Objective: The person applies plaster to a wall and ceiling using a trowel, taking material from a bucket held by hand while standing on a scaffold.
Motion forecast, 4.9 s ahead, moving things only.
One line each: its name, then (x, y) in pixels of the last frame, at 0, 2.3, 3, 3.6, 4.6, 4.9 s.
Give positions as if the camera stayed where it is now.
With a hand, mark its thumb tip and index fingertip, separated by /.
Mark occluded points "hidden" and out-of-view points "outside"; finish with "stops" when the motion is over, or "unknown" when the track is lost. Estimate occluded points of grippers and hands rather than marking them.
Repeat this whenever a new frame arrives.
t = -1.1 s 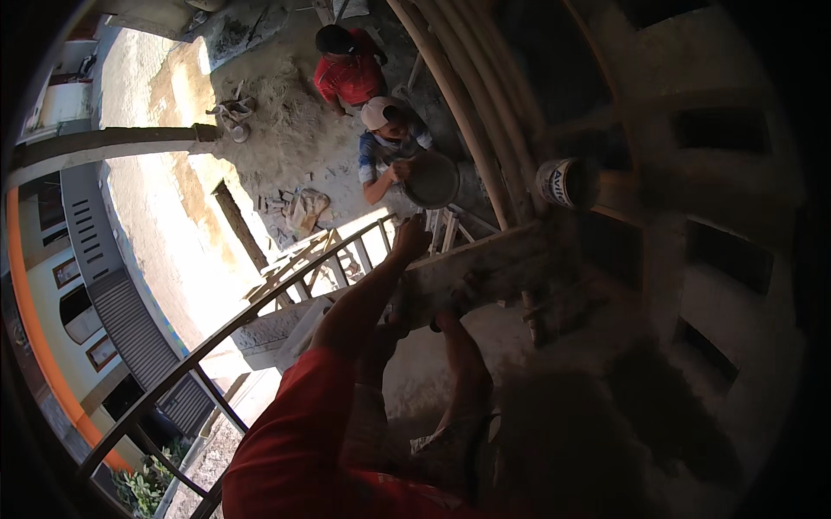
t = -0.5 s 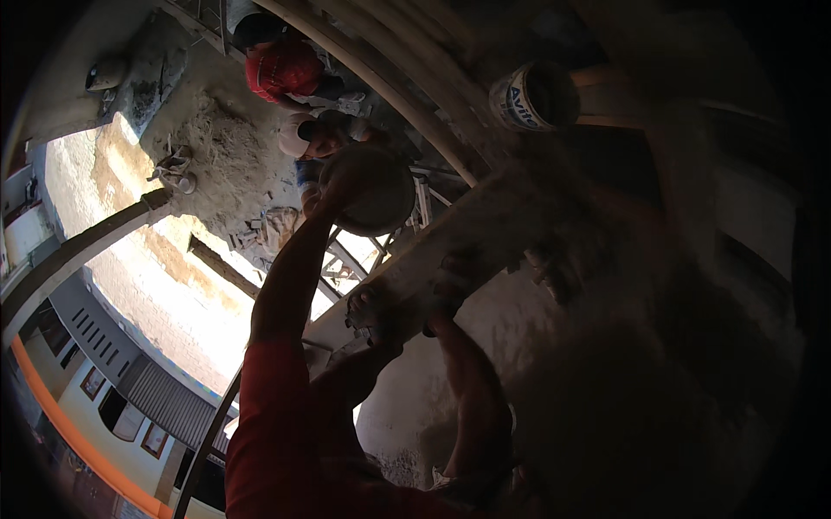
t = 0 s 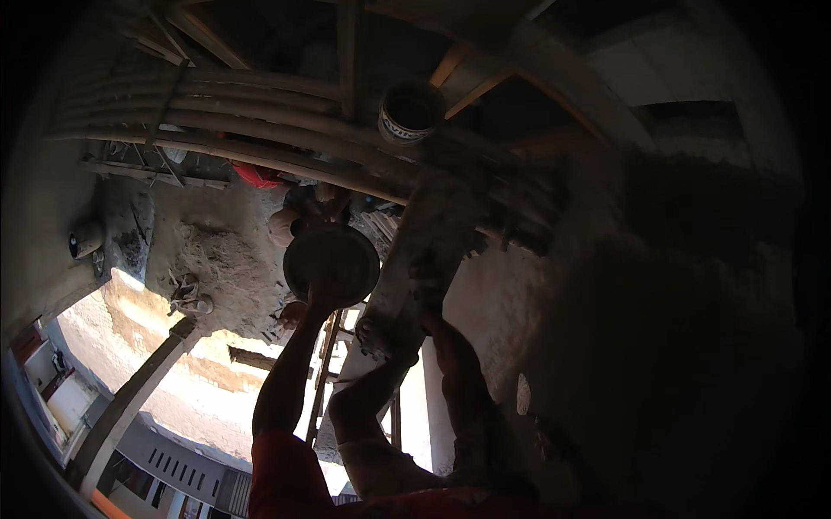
dark bucket of mortar: (331, 265) (558, 209) stops
gray bucket of mortar: hidden hidden hidden (310, 245) (328, 258) (327, 272)
metal trowel with wooden handle: (523, 396) (527, 402) (531, 389) (529, 378) (527, 369) (528, 382)
left hand: (345, 278)/(338, 269) (358, 329)/(350, 324) (363, 336)/(357, 332) (354, 322)/(343, 315) (337, 268)/(334, 259) (339, 285)/(338, 275)
right hand: (535, 422)/(531, 419) (537, 431)/(535, 429) (553, 415)/(548, 410) (552, 405)/(546, 398) (548, 403)/(542, 395) (548, 418)/(543, 410)

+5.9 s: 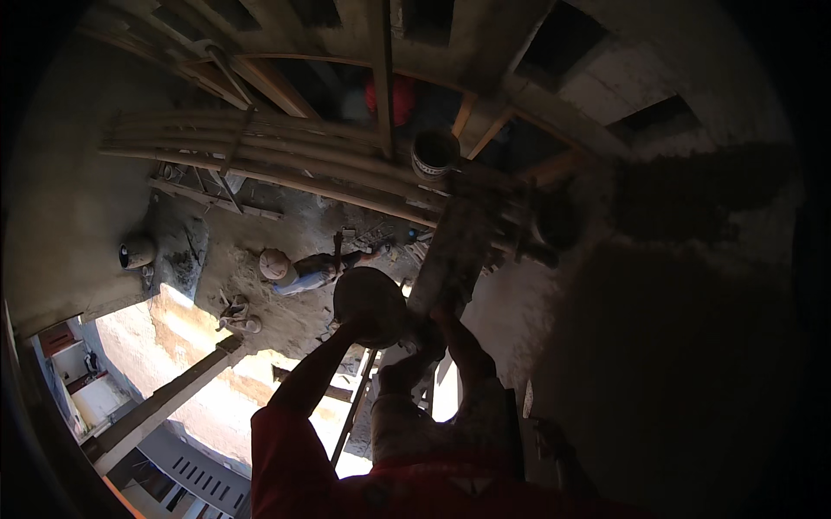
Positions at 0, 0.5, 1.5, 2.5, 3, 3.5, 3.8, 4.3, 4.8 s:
gray bucket of mortar: (370, 306) (381, 273) (388, 189) (399, 177) (414, 169) (410, 179) stops
metal trowel with wooden handle: (527, 401) (556, 404) (561, 359) (541, 351) (539, 348) (550, 346) (530, 362) (517, 392) (536, 378)
left hand: (383, 331)/(385, 321) (377, 299)/(377, 292) (382, 217)/(378, 211) (403, 204)/(399, 199) (410, 204)/(412, 190) (396, 235)/(394, 228) (413, 211)/(411, 212) (448, 209)/(444, 213) (657, 163)/(658, 154)
right hand: (536, 425)/(532, 419) (558, 427)/(553, 421) (569, 383)/(566, 382) (550, 372)/(548, 373) (544, 361)/(543, 362) (554, 366)/(547, 375) (526, 386)/(517, 396) (514, 407)/(511, 408) (519, 389)/(518, 389)

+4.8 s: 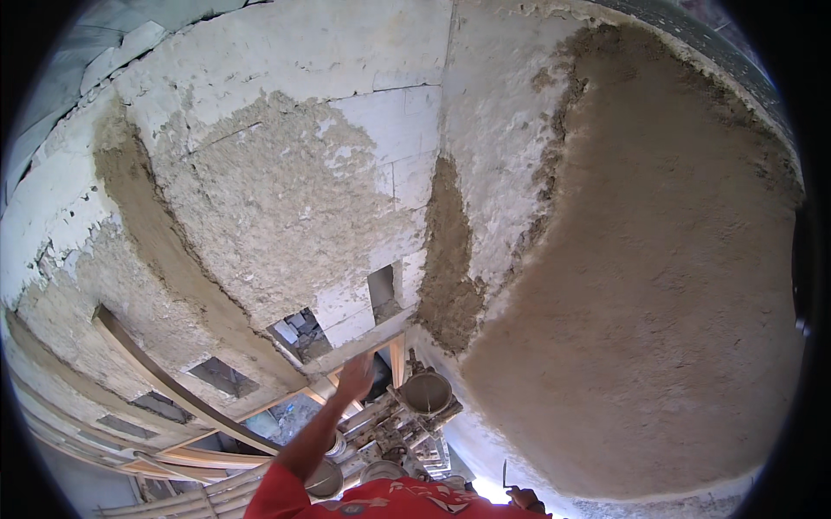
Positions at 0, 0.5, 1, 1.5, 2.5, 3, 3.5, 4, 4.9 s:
metal trowel with wooden handle: (505, 477) hidden hidden hidden hidden hidden (468, 468) (402, 275) (231, 114)
left hand: (368, 371)/(366, 361) (399, 123)/(401, 117) (362, 98)/(360, 97) (345, 93)/(343, 92) (345, 79)/(343, 80) (341, 105)/(343, 98) (393, 226)/(408, 199) (418, 327)/(414, 308) (228, 165)/(213, 169)
right hand: (502, 495)/(506, 493) (494, 481)/(494, 485) (488, 484)/(488, 489) (480, 490)/(480, 495) (458, 514)/(461, 516) (465, 510)/(466, 509) (467, 484)/(466, 488) (423, 330)/(432, 312) (407, 100)/(409, 93)

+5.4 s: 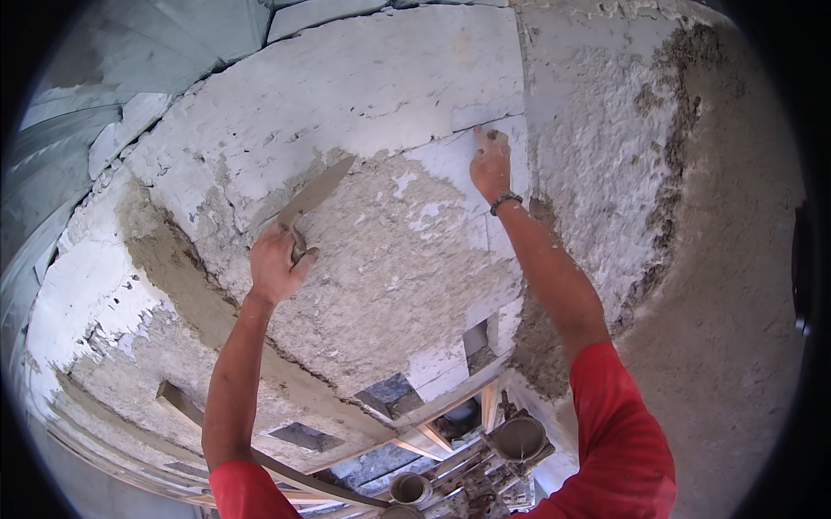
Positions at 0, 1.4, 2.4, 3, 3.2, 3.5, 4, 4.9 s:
right hand: (481, 153)/(477, 127) (468, 145)/(470, 137) (482, 136)/(495, 133) (474, 135)/(486, 135) (467, 130)/(477, 134) (465, 135)/(467, 137) (467, 123)/(473, 124) (479, 141)/(470, 130)

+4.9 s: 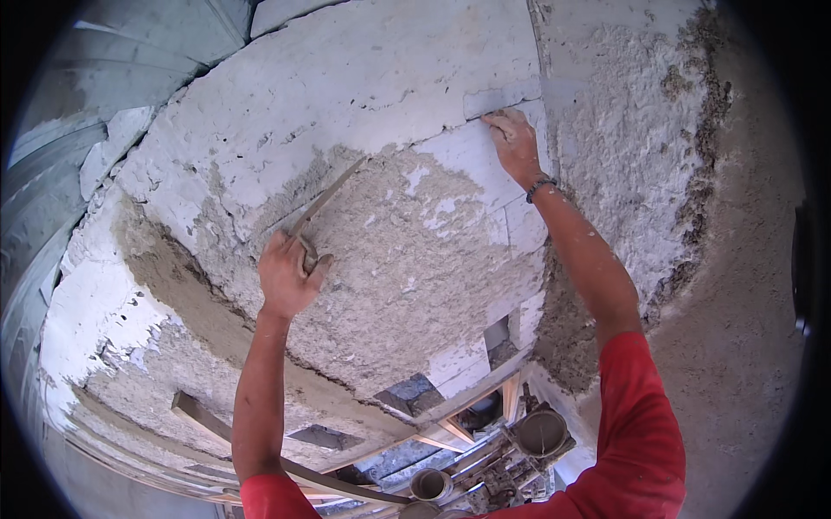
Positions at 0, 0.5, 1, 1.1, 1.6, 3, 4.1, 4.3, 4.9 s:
metal trowel with wooden handle: (327, 195) (328, 198) (331, 201) (329, 201) (332, 204) (325, 266) (613, 500) (597, 509) (566, 425)
left hand: (327, 258)/(308, 261) (330, 260)/(310, 259) (333, 260)/(309, 262) (332, 259)/(309, 261) (336, 258)/(311, 263) (354, 280)/(332, 288) (575, 511)/(564, 513) (559, 494)/(551, 497) (544, 442)/(521, 437)
right hand: (496, 129)/(485, 118) (491, 126)/(483, 113) (505, 137)/(482, 119) (501, 131)/(482, 118) (499, 113)/(500, 99) (558, 404)/(563, 405) outside outside (578, 435)/(579, 434)

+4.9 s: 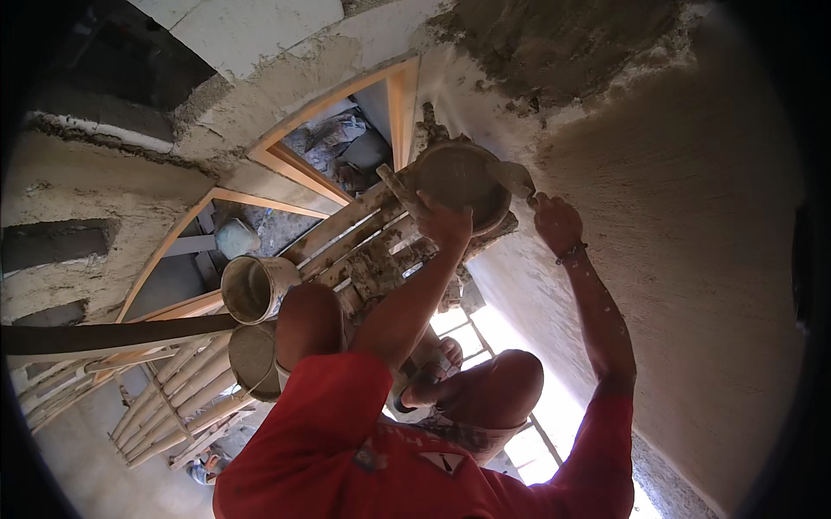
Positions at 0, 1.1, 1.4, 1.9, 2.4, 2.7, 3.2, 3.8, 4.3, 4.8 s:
dark bucket of mortar: (461, 187) (462, 188) (455, 187) (452, 185) (460, 186) (463, 190) (450, 182) (499, 144) stops
metal trowel with wooden handle: (514, 180) (462, 198) (507, 175) (452, 193) (473, 192) (479, 186) (496, 83) hidden hidden hidden
left hand: (465, 208)/(416, 188) (449, 213)/(439, 216) (443, 209)/(430, 211) (443, 211)/(427, 211) (449, 214)/(433, 215) (450, 217)/(438, 219) (435, 222)/(404, 224) (418, 285)/(416, 277) (329, 329)/(342, 322) (290, 383)/(287, 357)
right hand: (538, 209)/(540, 206) (488, 216)/(488, 212) (533, 188)/(537, 183) (477, 212)/(481, 209) (497, 225)/(503, 212) (501, 222)/(508, 215) (606, 189)/(618, 140) unknown

